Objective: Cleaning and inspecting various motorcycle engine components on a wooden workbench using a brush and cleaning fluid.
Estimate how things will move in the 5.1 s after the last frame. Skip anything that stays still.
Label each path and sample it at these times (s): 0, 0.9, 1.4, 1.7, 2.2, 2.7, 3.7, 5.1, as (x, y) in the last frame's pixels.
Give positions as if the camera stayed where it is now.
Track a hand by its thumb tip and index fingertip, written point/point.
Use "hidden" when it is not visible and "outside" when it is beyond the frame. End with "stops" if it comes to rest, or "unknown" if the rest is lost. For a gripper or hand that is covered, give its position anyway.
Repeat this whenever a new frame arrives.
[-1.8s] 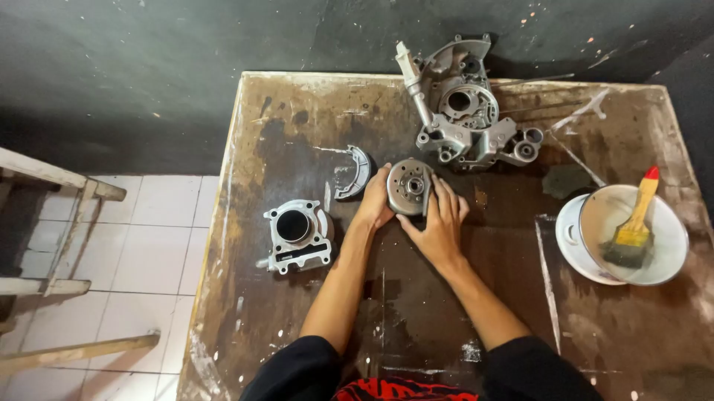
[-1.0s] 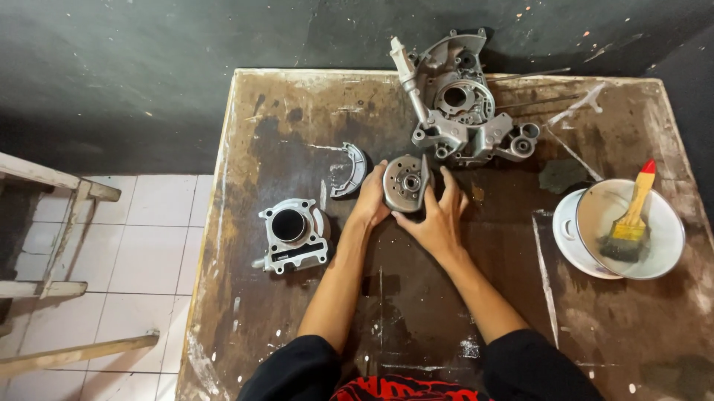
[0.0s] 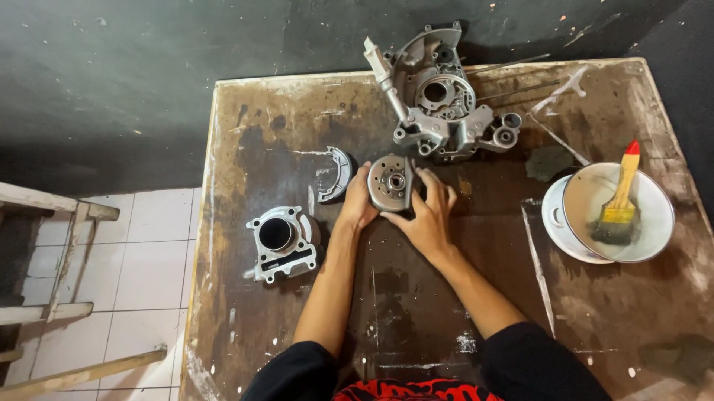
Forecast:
right hand: (388, 216)/(406, 183) (386, 216)/(405, 177) (387, 217)/(406, 180) (386, 217)/(407, 180) (389, 217)/(407, 190) (386, 214)/(408, 177) (384, 214)/(408, 178) (399, 204)/(409, 188)

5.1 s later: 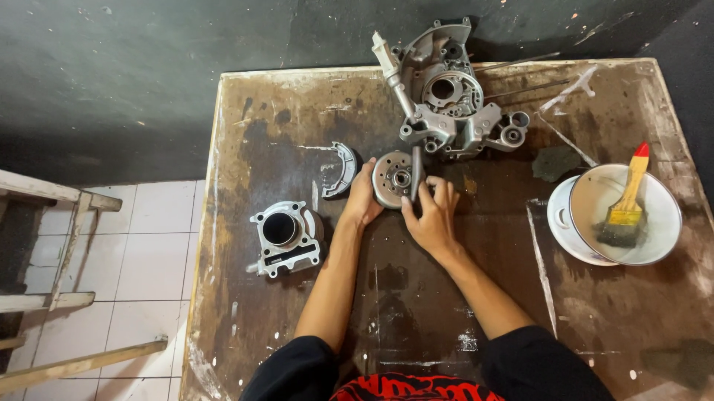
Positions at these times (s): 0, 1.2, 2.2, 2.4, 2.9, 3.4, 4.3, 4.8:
dark folded piece of sandpaper: (416, 174) (410, 177) (412, 175) (409, 190) (621, 196) (585, 206) (609, 221) (629, 180)
right hand: (404, 200)/(414, 184) (402, 201)/(415, 176) (404, 199)/(413, 177) (407, 214)/(409, 197) (622, 202)/(630, 187) (588, 216)/(580, 191) (607, 220)/(613, 215) (628, 190)/(649, 178)

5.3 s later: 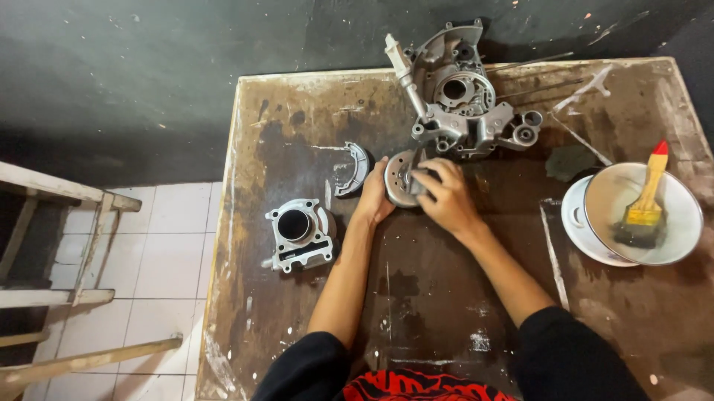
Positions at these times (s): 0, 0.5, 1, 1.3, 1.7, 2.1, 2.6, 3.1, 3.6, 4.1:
dark folded piece of sandpaper: (415, 170) (405, 182) (407, 179) (414, 178) (410, 178) (410, 180) (406, 184) stops
right hand: (422, 189)/(413, 170) (396, 203)/(406, 170) (394, 205)/(399, 179) (394, 203)/(405, 171) (393, 203)/(404, 171) (394, 205)/(408, 170) (394, 206)/(401, 183) (396, 205)/(400, 176) (395, 205)/(402, 177) (391, 209)/(394, 190)

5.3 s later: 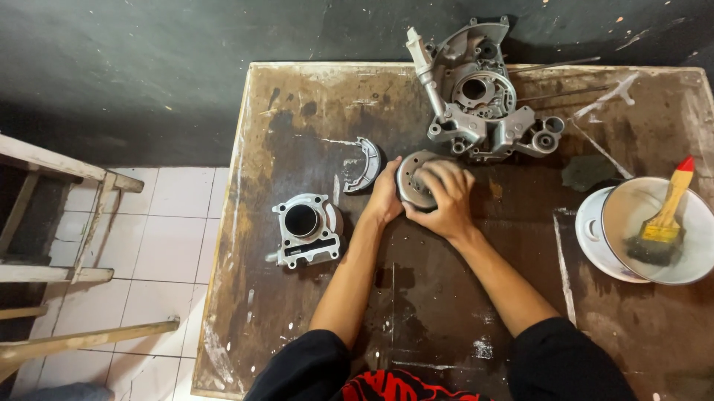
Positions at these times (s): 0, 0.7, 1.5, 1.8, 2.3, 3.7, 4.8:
dark folded piece of sandpaper: (427, 178) (426, 180) (410, 190) (417, 186) stops
right hand: (408, 202)/(419, 174) (406, 202)/(417, 176) (404, 209)/(408, 186) (409, 209)/(415, 177) (407, 209)/(414, 181) stops

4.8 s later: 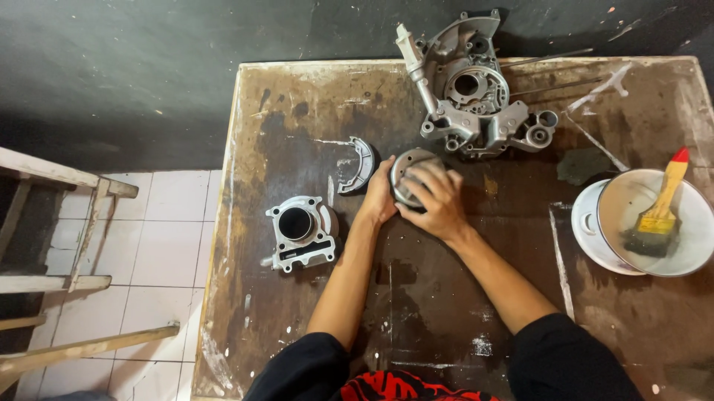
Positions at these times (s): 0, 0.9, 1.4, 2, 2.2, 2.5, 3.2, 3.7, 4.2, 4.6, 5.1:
dark folded piece of sandpaper: (412, 180) (428, 169) (410, 183) (429, 168) (405, 186) (408, 182) (416, 177) (414, 180) (426, 167) (427, 167) (421, 171)
right hand: (398, 206)/(404, 181) (402, 204)/(422, 165) (400, 207)/(404, 181) (401, 203)/(419, 167) (400, 207)/(405, 180) (400, 206)/(407, 178) (401, 203)/(414, 168) (402, 205)/(409, 173) (402, 203)/(418, 158) (401, 203)/(417, 162) (400, 203)/(413, 166)

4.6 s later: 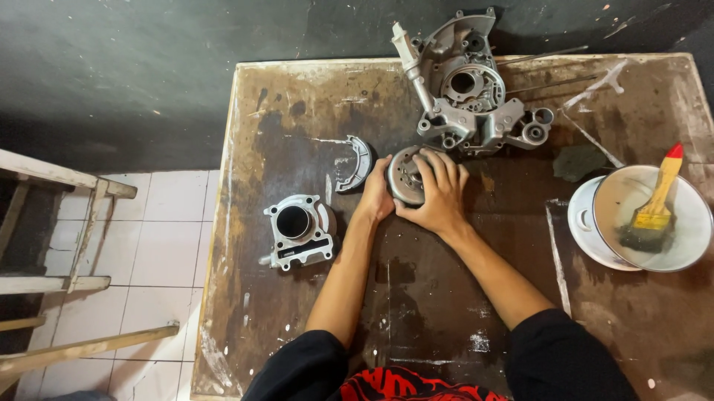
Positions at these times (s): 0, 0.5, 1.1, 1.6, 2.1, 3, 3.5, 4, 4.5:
dark folded piece of sandpaper: (425, 165) (419, 169) (412, 176) (414, 173) (413, 174) (413, 177) (424, 168) (421, 170) (419, 170)
right hand: (399, 201)/(415, 159) (398, 201)/(411, 164) (398, 203)/(407, 169) (399, 203)/(411, 168) (399, 201)/(410, 168) (398, 199)/(405, 175) (402, 198)/(415, 162) stops

